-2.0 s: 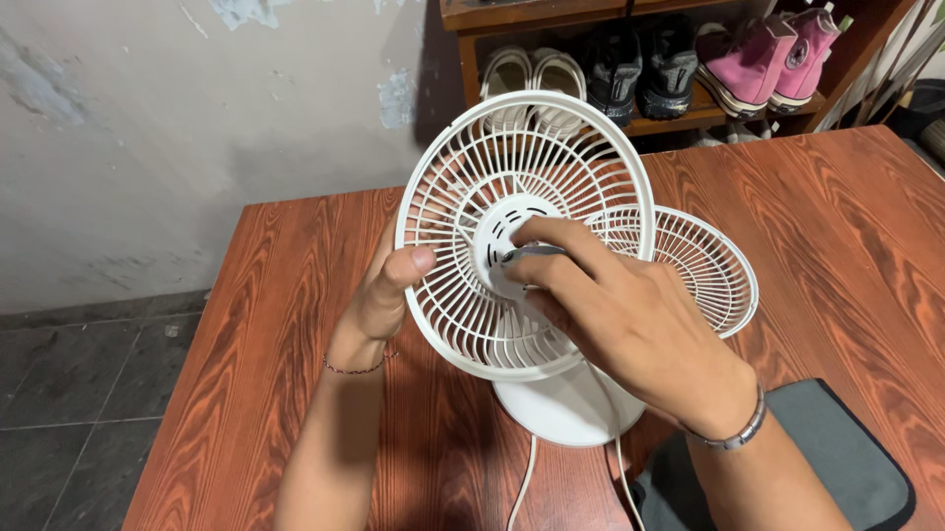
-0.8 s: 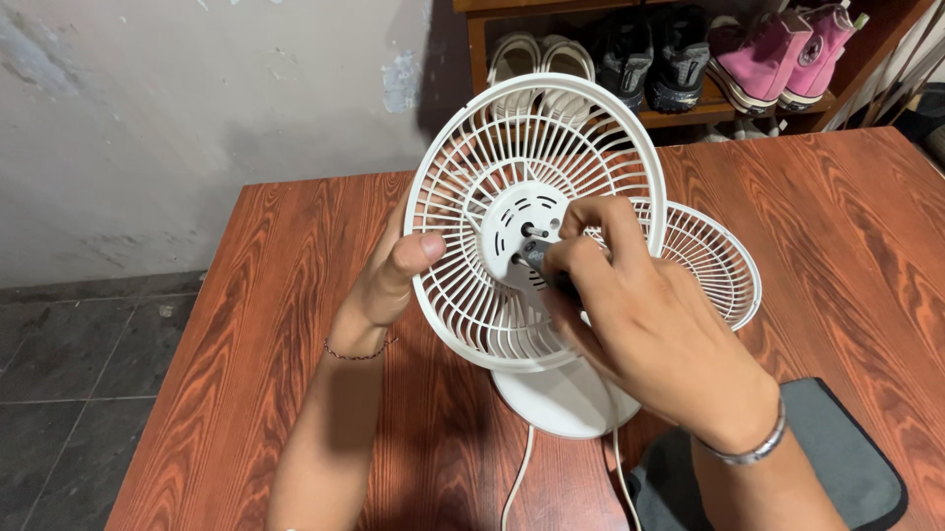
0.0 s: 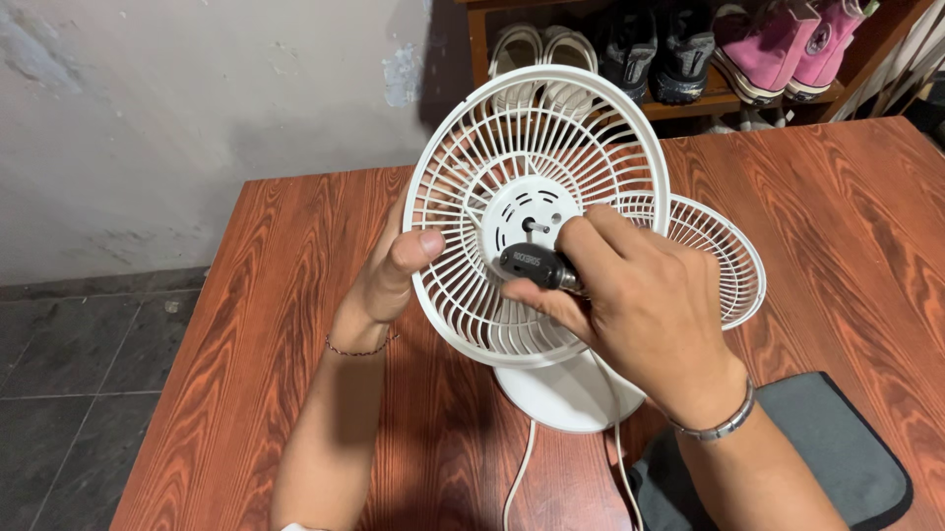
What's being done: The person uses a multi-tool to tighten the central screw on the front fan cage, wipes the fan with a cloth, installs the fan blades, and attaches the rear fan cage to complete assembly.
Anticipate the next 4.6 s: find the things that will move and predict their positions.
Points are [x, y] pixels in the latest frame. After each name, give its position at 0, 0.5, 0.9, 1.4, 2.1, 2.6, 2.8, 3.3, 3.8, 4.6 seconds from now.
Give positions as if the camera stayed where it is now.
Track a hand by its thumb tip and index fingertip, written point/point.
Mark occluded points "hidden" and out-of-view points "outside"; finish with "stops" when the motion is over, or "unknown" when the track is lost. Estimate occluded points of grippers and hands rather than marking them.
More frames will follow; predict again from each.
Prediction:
black folding multi-tool: [537, 267] [537, 277] [531, 249] [538, 257] [547, 280] [554, 284] [554, 281] [554, 261] [543, 270] [549, 280]
right hand: [520, 296]/[578, 254] [554, 318]/[544, 268] [537, 306]/[511, 253] [545, 313]/[546, 268] [523, 306]/[563, 264] [508, 321]/[583, 283] [508, 325]/[578, 269] [522, 293]/[557, 212] [568, 344]/[554, 274] [534, 317]/[565, 256]

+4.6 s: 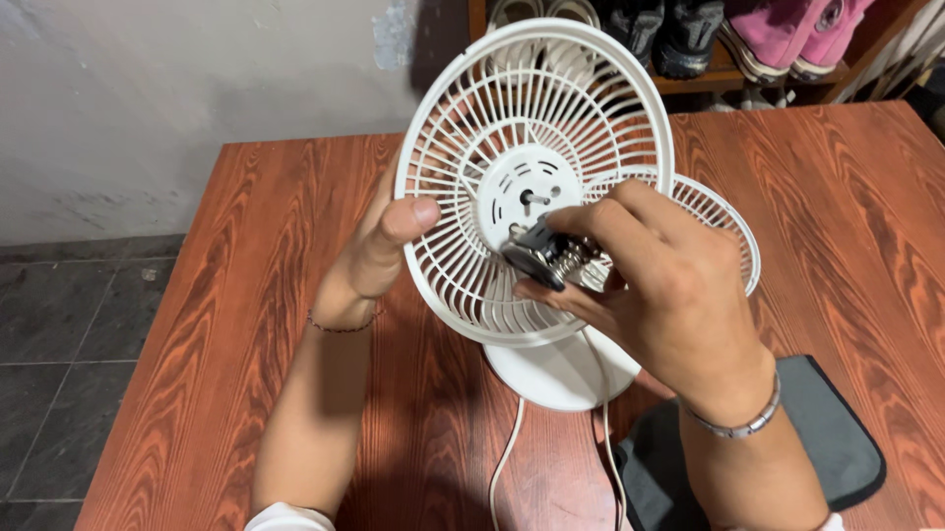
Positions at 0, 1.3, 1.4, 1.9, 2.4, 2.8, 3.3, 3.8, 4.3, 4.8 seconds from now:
black folding multi-tool: [546, 252] [534, 246] [536, 245] [564, 254] [573, 274] [572, 268] [567, 253] [564, 248] [562, 255] [598, 237]
left hand: [430, 213]/[456, 113] [436, 214]/[457, 131] [436, 216]/[455, 131] [429, 218]/[462, 134] [430, 215]/[459, 134] [434, 211]/[453, 131] [434, 215]/[455, 130] stops
right hand: [529, 291]/[564, 226] [542, 288]/[543, 246] [538, 287]/[535, 243] [532, 258]/[550, 227] [558, 317]/[538, 262] [604, 310]/[549, 245] [588, 304]/[570, 209] [554, 293]/[576, 209] [524, 289]/[609, 258] [580, 249]/[640, 229]

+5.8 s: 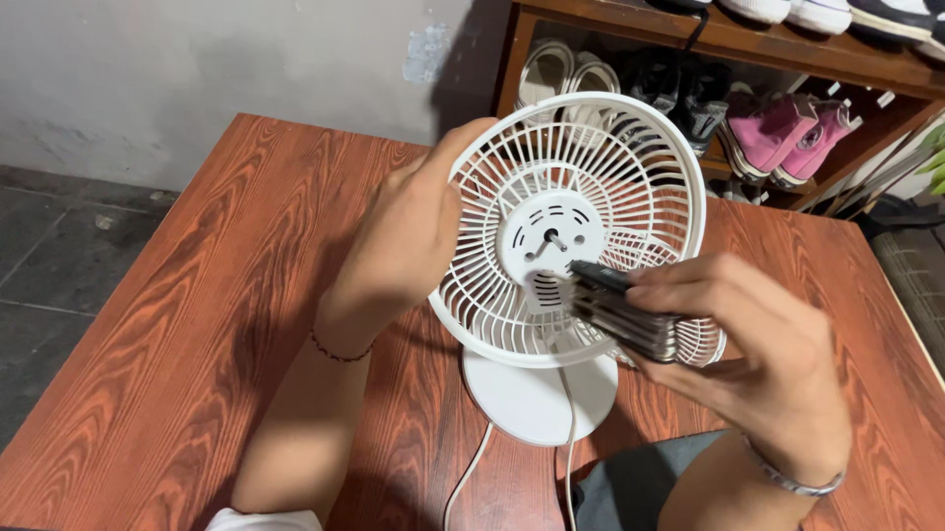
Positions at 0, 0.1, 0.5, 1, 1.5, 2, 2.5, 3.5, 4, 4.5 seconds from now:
black folding multi-tool: [620, 310] [598, 308] [587, 301] [574, 298] [555, 308] [548, 288] [563, 299] [545, 303] [546, 299] [556, 289]
left hand: [448, 179]/[486, 124] [452, 182]/[490, 115] [458, 181]/[493, 115] [457, 181]/[491, 119] [455, 189]/[489, 123] [455, 186]/[490, 119] [454, 185]/[486, 119] [452, 189]/[487, 120] [455, 188]/[489, 120] [478, 199]/[481, 114]
right hand: [624, 358]/[642, 294] [613, 358]/[622, 298] [600, 343]/[597, 290] [583, 345]/[581, 281] [563, 349]/[566, 291] [589, 345]/[555, 311] [539, 323]/[576, 280] [547, 341]/[544, 282] [516, 319]/[550, 272] [527, 302]/[561, 257]

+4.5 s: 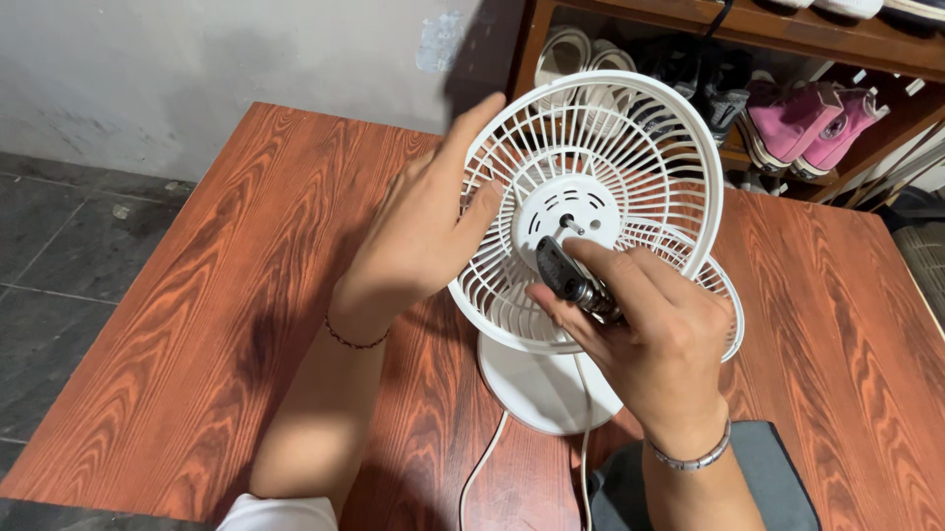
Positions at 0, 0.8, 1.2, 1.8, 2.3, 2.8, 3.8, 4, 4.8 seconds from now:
black folding multi-tool: [570, 277] [595, 281] [567, 267] [523, 274] [527, 262] [528, 267] [527, 264] [524, 264] [541, 255]
white desk fan: [571, 240] [594, 249] [594, 249] [565, 242] [565, 243] [568, 241] [579, 244] stops
left hand: [492, 185]/[496, 98] [552, 317]/[551, 233] [555, 283]/[540, 219] [535, 291]/[533, 232] [561, 270]/[517, 218] [567, 267]/[516, 225] [513, 297]/[545, 232] [520, 295]/[541, 229] [542, 277]/[542, 242]
right hand: [540, 290]/[576, 244] [543, 278]/[576, 244] [585, 327]/[586, 236] [649, 203]/[692, 131] [674, 213]/[689, 140] [673, 213]/[688, 137] [677, 218]/[695, 139] [674, 220]/[688, 138] [678, 217]/[695, 133]

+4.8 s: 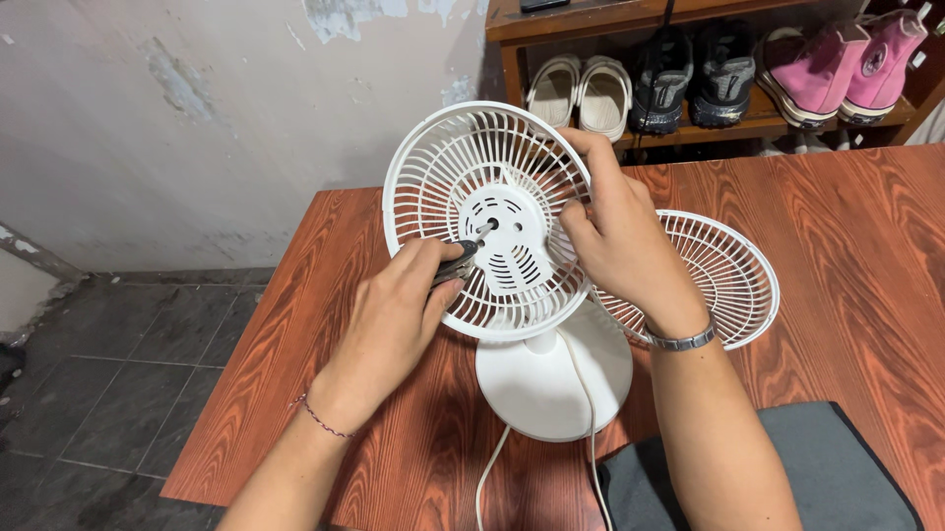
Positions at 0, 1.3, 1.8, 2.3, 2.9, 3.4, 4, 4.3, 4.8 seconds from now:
black folding multi-tool: [455, 263] [459, 264] [457, 266] [446, 260] [445, 266] [451, 270] [435, 269] [437, 268] [422, 265]
left hand: [460, 280]/[455, 252] [455, 282]/[459, 241] [454, 286]/[460, 248] [451, 259]/[427, 209] [452, 265]/[424, 292] [458, 294]/[423, 258] [453, 280]/[435, 247] [452, 287]/[438, 248] [438, 275]/[424, 242]

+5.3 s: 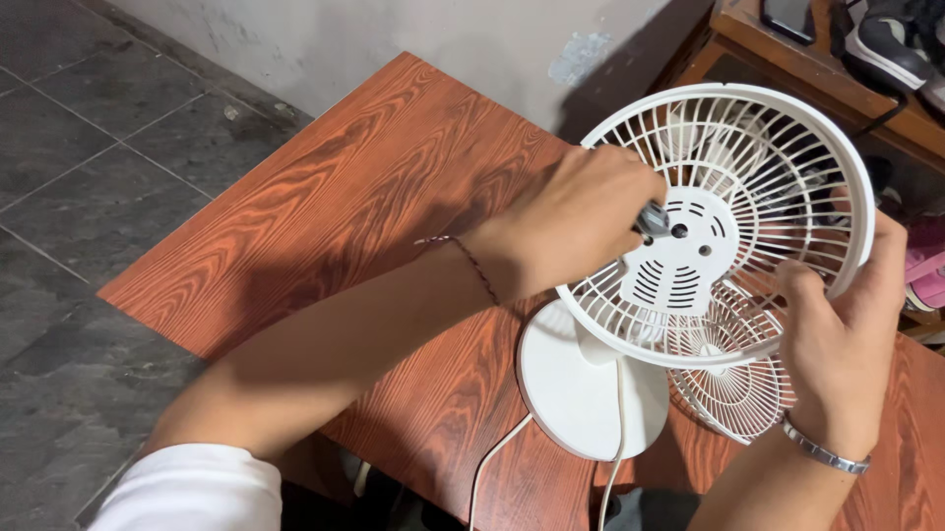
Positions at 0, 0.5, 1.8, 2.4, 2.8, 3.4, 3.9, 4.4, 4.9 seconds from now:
black folding multi-tool: [651, 221] [676, 224] hidden [664, 256] [653, 264] [640, 275] [641, 239] [630, 242] [662, 247]
white desk fan: [684, 251] [688, 246] [690, 250] [688, 249] [709, 265] [718, 268] [729, 272] [739, 273] [737, 273]
left hand: [627, 233]/[640, 210] [641, 215]/[652, 213] [642, 254]/[638, 260] [648, 254]/[680, 240] [630, 256]/[675, 251] [625, 305]/[714, 227] [669, 277]/[669, 210] [668, 248]/[655, 234] [667, 270]/[671, 232]
right hand: [794, 265]/[839, 199] [796, 269]/[842, 199] [792, 257]/[833, 212] [805, 258]/[857, 197] [804, 272]/[870, 200] [805, 276]/[866, 199] [813, 272]/[878, 200] [816, 268]/[890, 197] [817, 269]/[886, 198]

